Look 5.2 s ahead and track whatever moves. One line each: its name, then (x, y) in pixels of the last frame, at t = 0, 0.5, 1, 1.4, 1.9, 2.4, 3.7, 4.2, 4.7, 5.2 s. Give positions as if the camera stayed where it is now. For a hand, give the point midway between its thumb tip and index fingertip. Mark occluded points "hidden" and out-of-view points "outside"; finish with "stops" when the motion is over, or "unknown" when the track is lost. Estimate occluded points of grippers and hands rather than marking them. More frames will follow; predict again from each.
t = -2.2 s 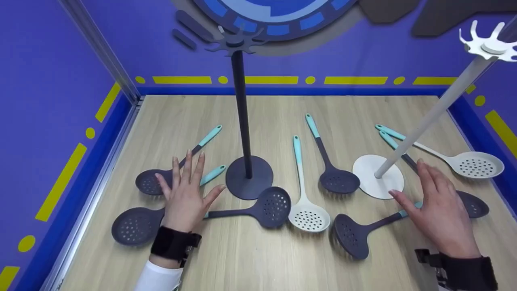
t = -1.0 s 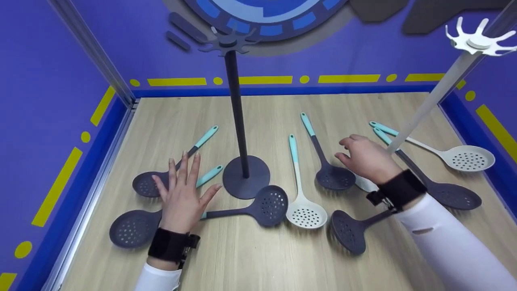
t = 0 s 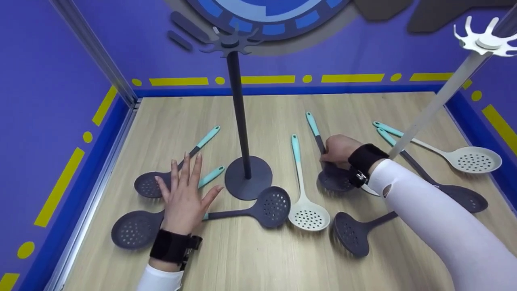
dark slotted ladle with teal handle: (324, 154) (323, 146) (319, 125) (326, 116) (333, 113) (306, 113) (288, 120) stops
right hand: (329, 162) (328, 159) (322, 138) (326, 135) (331, 135) (309, 136) (294, 140) (291, 142) stops

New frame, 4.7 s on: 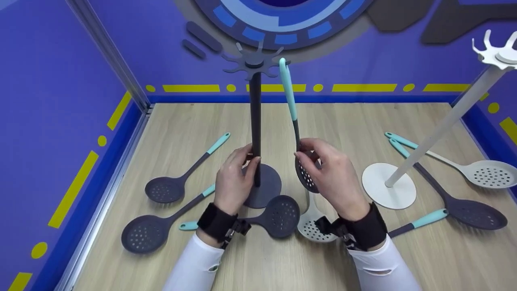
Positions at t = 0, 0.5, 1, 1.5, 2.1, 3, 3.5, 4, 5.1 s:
dark slotted ladle with teal handle: (296, 129) (296, 129) (295, 129) (294, 129) (293, 129) (284, 128) (277, 126) stops
right hand: (300, 152) (299, 153) (299, 153) (297, 153) (297, 153) (296, 152) (299, 152) (301, 155) (311, 189)

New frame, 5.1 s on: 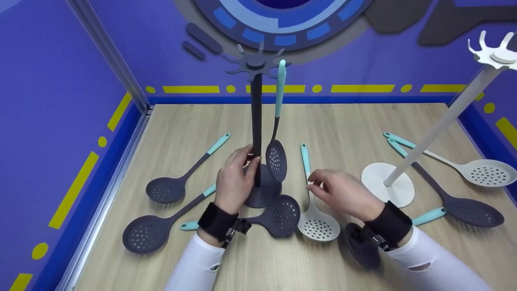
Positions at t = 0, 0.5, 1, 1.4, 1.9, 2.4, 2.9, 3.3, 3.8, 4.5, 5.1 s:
dark round skimmer with teal handle: (250, 219) (250, 219) (250, 219) (249, 219) (259, 213) (282, 206) (305, 201) (324, 200) (334, 189) (317, 179) (299, 164)
right hand: (311, 188) (300, 201) (295, 203) (292, 205) (305, 194) (330, 186) (359, 185) (380, 188) (396, 185) (378, 179) (358, 177)

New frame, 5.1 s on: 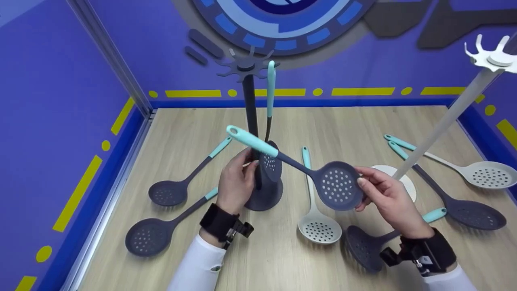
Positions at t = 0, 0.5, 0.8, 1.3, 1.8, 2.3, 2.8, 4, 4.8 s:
dark round skimmer with teal handle: (300, 167) (293, 155) (290, 154) (296, 147) (299, 145) (309, 137) (307, 138) (292, 146) (285, 143)
right hand: (359, 180) (348, 178) (344, 178) (342, 176) (343, 175) (346, 172) (344, 173) (322, 193) (308, 192)

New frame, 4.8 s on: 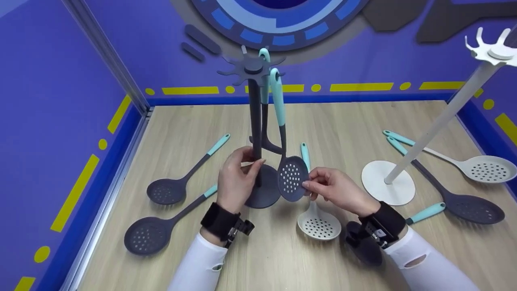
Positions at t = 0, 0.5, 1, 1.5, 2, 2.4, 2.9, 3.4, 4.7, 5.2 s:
dark round skimmer with teal handle: (284, 140) (279, 137) (279, 128) stops
right hand: (307, 189) (299, 186) (296, 185) (305, 183) (323, 173) (326, 172) (326, 172) (325, 173) stops

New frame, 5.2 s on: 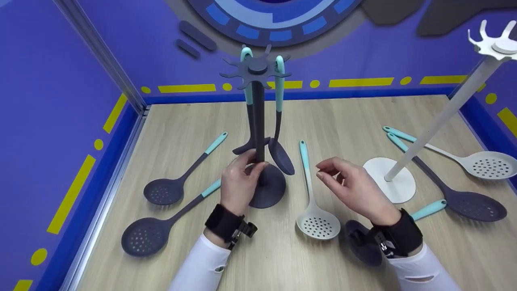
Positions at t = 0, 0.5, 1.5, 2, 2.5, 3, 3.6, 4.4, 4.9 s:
left hand: (268, 160) (267, 161) (266, 161) (259, 159) (230, 149) (224, 146) (221, 147) (202, 188) (200, 200)
right hand: (321, 175) (320, 176) (316, 179) (314, 180) (303, 171) (274, 151) (262, 144) stops

